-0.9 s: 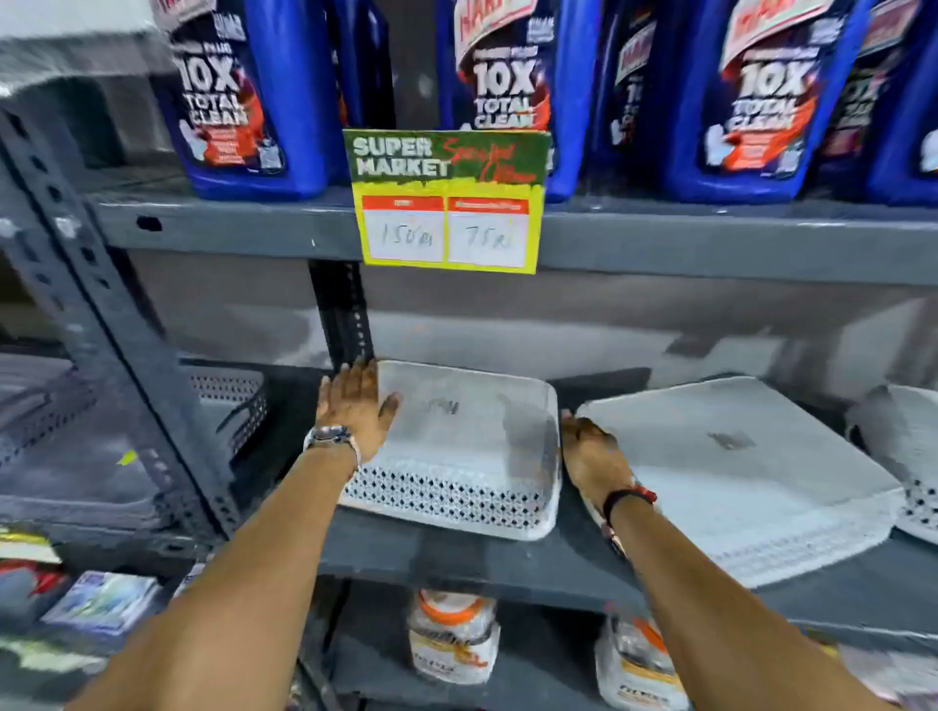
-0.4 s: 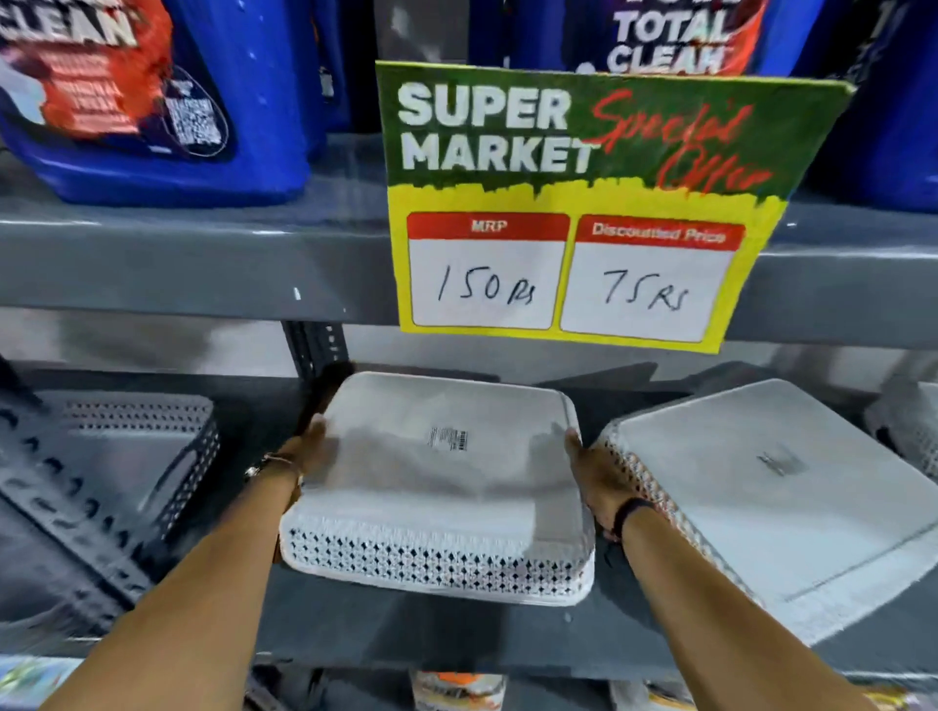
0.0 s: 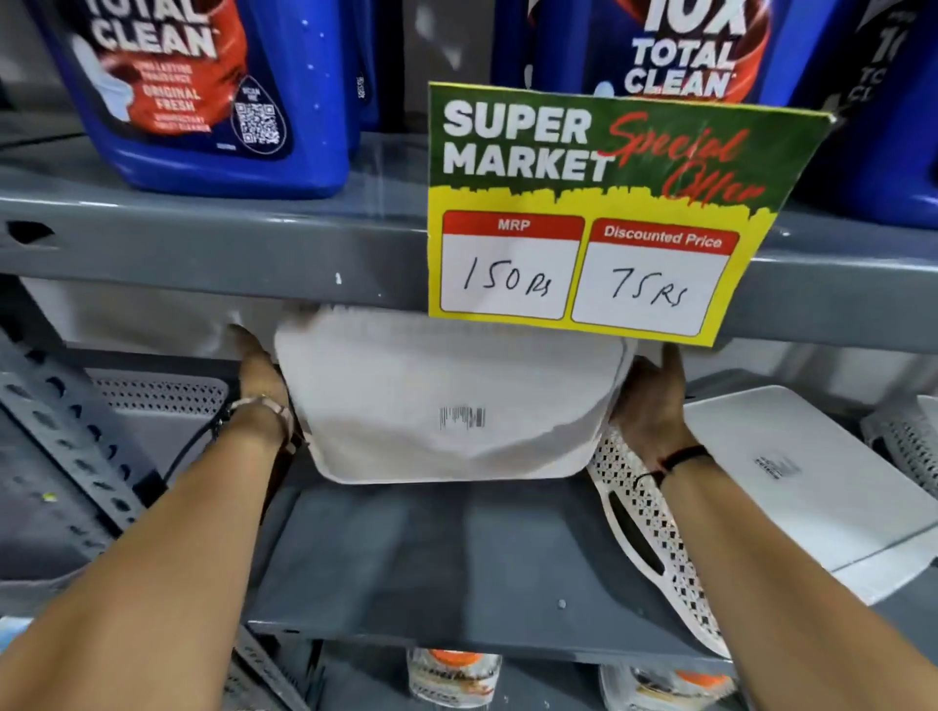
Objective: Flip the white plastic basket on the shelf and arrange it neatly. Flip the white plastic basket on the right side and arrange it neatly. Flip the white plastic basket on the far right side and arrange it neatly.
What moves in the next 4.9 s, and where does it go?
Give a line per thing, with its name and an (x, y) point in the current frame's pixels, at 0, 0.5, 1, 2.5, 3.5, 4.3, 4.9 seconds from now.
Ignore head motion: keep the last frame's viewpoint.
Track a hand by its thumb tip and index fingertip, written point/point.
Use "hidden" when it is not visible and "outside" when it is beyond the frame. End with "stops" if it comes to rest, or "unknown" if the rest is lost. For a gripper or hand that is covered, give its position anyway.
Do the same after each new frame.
white perforated plastic basket: (451, 393) (451, 484) (448, 494) (370, 477) stops
white perforated plastic basket: (777, 498) (777, 498) (777, 498) (830, 450) (769, 530) (728, 526) (728, 526)
white perforated plastic basket: (909, 443) (909, 443) (909, 443) (909, 443) (909, 443) outside outside
left hand: (245, 323)/(299, 355) (297, 439)/(305, 459) (326, 428)/(292, 418) (607, 368)/(612, 390) (745, 428)/(704, 415) outside/(908, 441) outside
right hand: (650, 326)/(596, 351) (594, 482)/(602, 486) (600, 465)/(630, 493) outside outside outside outside

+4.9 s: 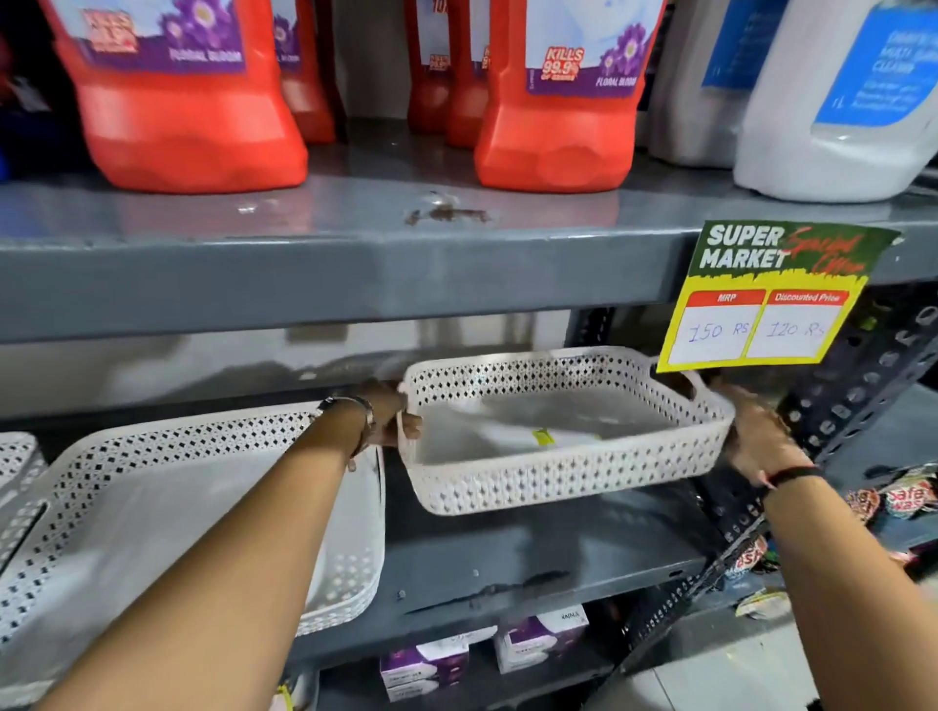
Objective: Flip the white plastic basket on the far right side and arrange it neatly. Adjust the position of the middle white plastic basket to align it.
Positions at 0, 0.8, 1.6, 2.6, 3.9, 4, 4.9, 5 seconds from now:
white perforated plastic basket: (183, 542) (183, 542) (227, 527) (233, 501) (227, 535) stops
white perforated plastic basket: (560, 428) (550, 470) stops
left hand: (398, 399)/(412, 410) (393, 434)/(364, 441) (15, 511)/(17, 489) (40, 490)/(46, 446) (4, 537)/(14, 473) stops
right hand: (691, 390)/(665, 399) (538, 415)/(557, 399) (391, 472)/(388, 422) (389, 455)/(381, 404) (393, 483)/(386, 426) stops

